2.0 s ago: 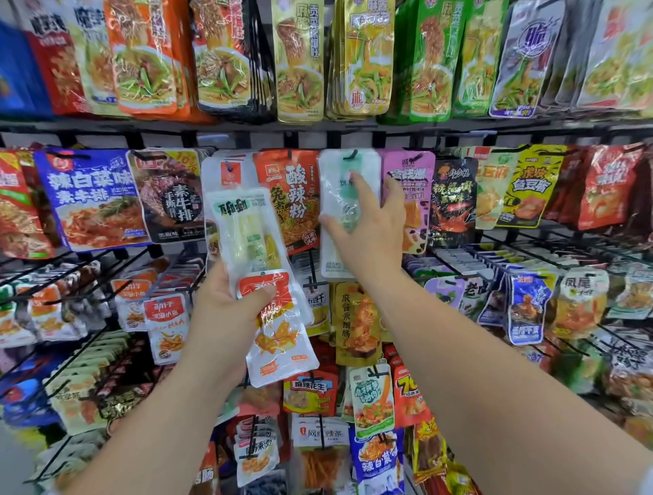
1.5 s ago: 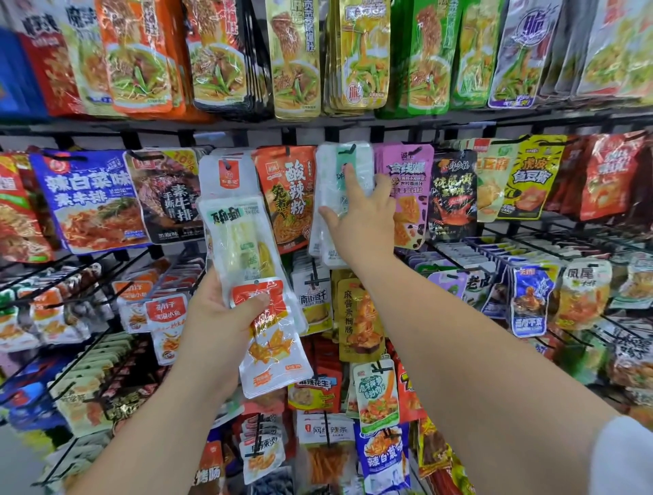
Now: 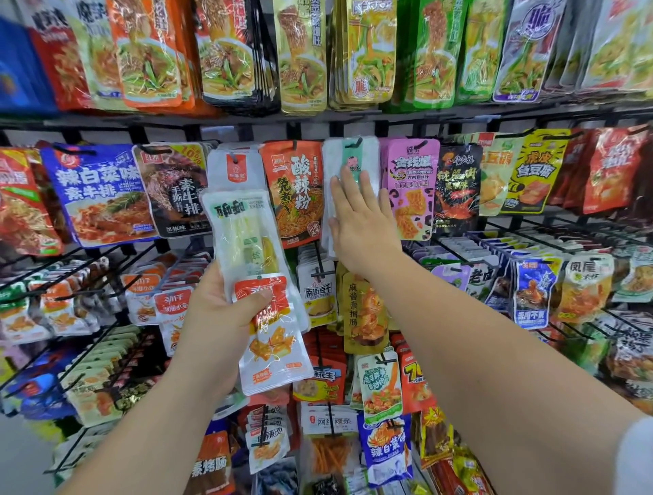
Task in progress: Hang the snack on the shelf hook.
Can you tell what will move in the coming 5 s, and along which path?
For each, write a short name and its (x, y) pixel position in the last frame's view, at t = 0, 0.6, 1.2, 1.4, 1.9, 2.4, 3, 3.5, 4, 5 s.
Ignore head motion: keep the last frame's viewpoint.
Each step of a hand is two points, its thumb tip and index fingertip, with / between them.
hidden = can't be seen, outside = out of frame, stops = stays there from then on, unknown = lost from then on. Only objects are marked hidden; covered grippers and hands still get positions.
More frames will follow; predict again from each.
pale green clear snack pouch: (248, 253) (274, 298) (227, 466) outside outside outside outside outside (1, 367) outside
small red and white snack packet: (270, 333) (299, 392) outside outside outside outside (64, 368) (62, 337) (66, 339) (112, 302)
left hand: (270, 290)/(261, 248) (297, 345)/(289, 302) outside/(245, 454) outside outside outside outside outside outside outside
right hand: (334, 213)/(339, 174) (295, 370)/(321, 301) outside/(253, 448) outside/(273, 489) outside outside (64, 324)/(66, 331) (61, 301)/(60, 313) (67, 299)/(65, 315) (121, 298)/(108, 310)

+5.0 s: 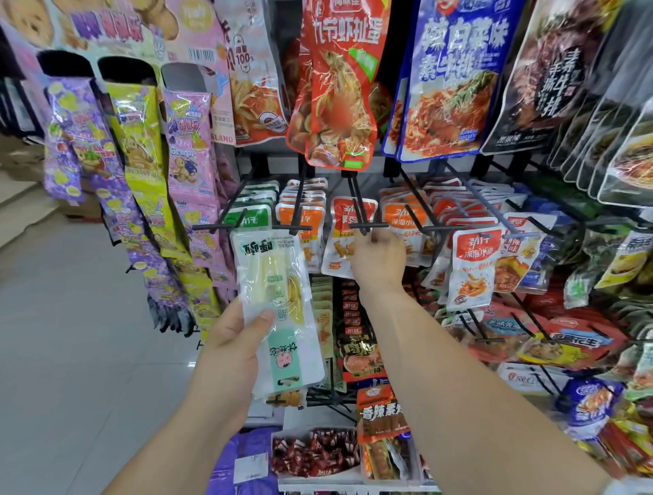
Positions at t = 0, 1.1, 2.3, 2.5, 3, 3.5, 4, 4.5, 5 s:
pale green clear snack pouch: (280, 309) outside outside outside outside outside outside outside outside
left hand: (269, 313)/(277, 286) (372, 476)/(393, 482) outside outside outside outside outside outside outside
right hand: (359, 234)/(358, 247) outside outside outside outside outside outside outside outside

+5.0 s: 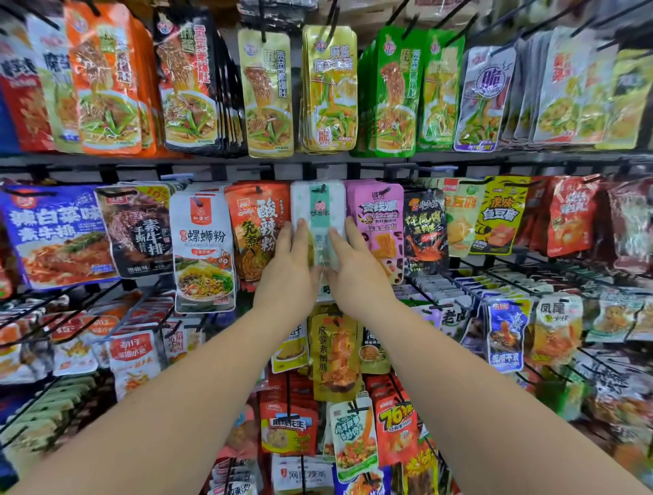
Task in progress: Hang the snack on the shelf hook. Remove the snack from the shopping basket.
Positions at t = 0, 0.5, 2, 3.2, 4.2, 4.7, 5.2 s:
pale green clear snack pouch: (319, 237) (330, 246) hidden hidden hidden hidden hidden
left hand: (319, 262)/(300, 217) (319, 340)/(297, 297) outside outside outside outside outside
right hand: (331, 267)/(332, 224) (363, 340)/(360, 302) outside outside outside outside outside

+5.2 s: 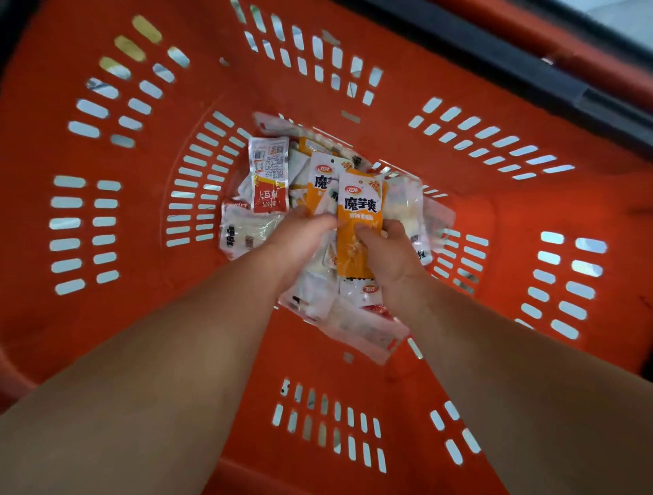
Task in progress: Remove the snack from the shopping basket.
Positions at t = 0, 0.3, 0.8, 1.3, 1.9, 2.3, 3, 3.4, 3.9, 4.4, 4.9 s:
orange and white konjac snack packet: hidden hidden hidden hidden hidden (369, 201) (350, 200) (398, 201) hidden hidden hidden
bunch of clear and orange snack packets: (322, 219) (326, 231) (294, 229) (278, 226) (299, 240) (276, 245) (264, 239) (266, 279) hidden hidden hidden
left hand: (346, 216)/(331, 210) (347, 236)/(332, 219) (308, 231)/(291, 210) (290, 227)/(269, 201) (285, 210)/(271, 186) (290, 240)/(263, 214) (271, 233)/(243, 206) (275, 270)/(243, 231) unknown
right hand: (356, 222)/(368, 221) (340, 230)/(348, 213) (386, 221)/(424, 200) (373, 218)/(394, 210) (311, 221)/(323, 207) (326, 237)/(317, 221) (345, 210)/(344, 209) (430, 220)/(427, 230) unknown

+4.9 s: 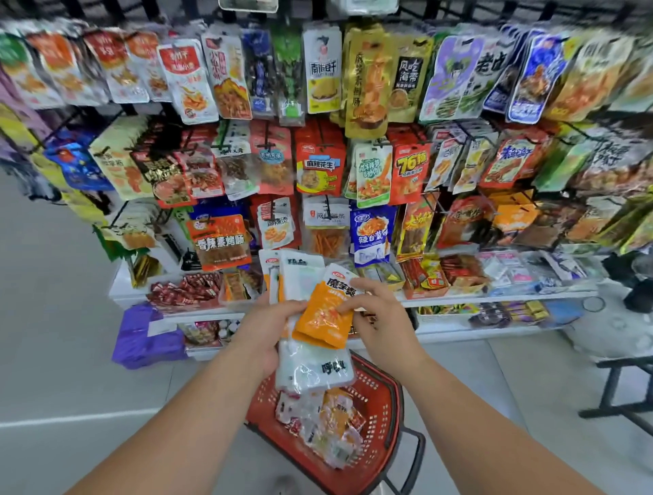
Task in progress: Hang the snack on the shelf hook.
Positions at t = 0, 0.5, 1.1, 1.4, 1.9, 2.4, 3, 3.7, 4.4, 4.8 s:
orange and white konjac snack packet: (332, 306) (342, 286) (130, 262) (1, 223) outside outside outside outside outside outside
orange and white konjac snack packet: (314, 316) (230, 298) (108, 271) outside outside outside outside outside outside outside
bunch of clear and orange snack packets: (304, 342) (304, 312) (84, 279) outside outside outside outside outside outside outside
left hand: (311, 306)/(301, 289) (323, 290)/(309, 267) (113, 253)/(107, 233) outside outside outside outside outside outside outside
right hand: (357, 316)/(338, 314) (328, 277)/(353, 238) (132, 254)/(144, 240) (17, 212)/(19, 196) outside outside outside outside outside outside

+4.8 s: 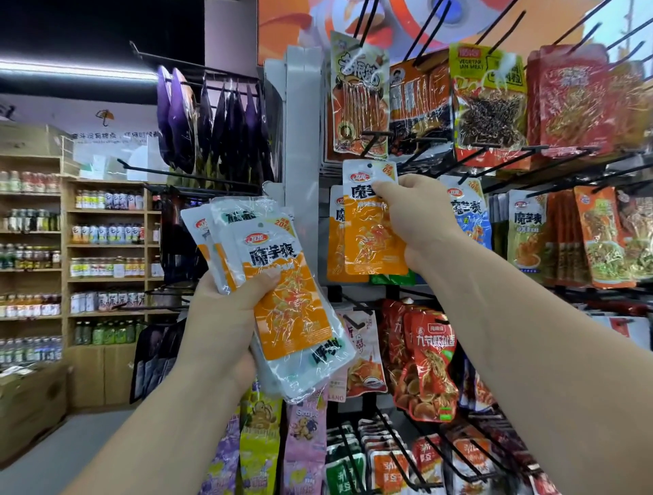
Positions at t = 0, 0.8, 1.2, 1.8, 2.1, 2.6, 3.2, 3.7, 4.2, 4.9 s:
orange and white konjac snack packet: (372, 217) (364, 231) (354, 234) (333, 237) stops
orange and white konjac snack packet: (282, 289) (274, 294) (273, 299) (283, 304) (291, 296) (316, 290) (366, 251) (368, 221) (375, 224) (377, 222)
bunch of clear and orange snack packets: (239, 274) (231, 275) (230, 276) (236, 281) (246, 278) (267, 298) (283, 292) (276, 291) (279, 282) (280, 283)
left hand: (279, 270)/(263, 253) (273, 276)/(259, 256) (271, 278)/(259, 256) (280, 285)/(266, 261) (290, 274)/(275, 247) (285, 267)/(272, 247) (273, 261)/(259, 245) (264, 261)/(253, 245) (270, 255)/(258, 237) (271, 258)/(257, 242)
right hand: (375, 182)/(371, 194) (373, 181)/(392, 208) (365, 186)/(371, 220) (304, 225)/(322, 242) (275, 241)/(295, 247) (301, 240)/(310, 239) (370, 200)/(365, 215) (381, 168)/(395, 192) (383, 172)/(398, 194) (378, 161)/(402, 186)

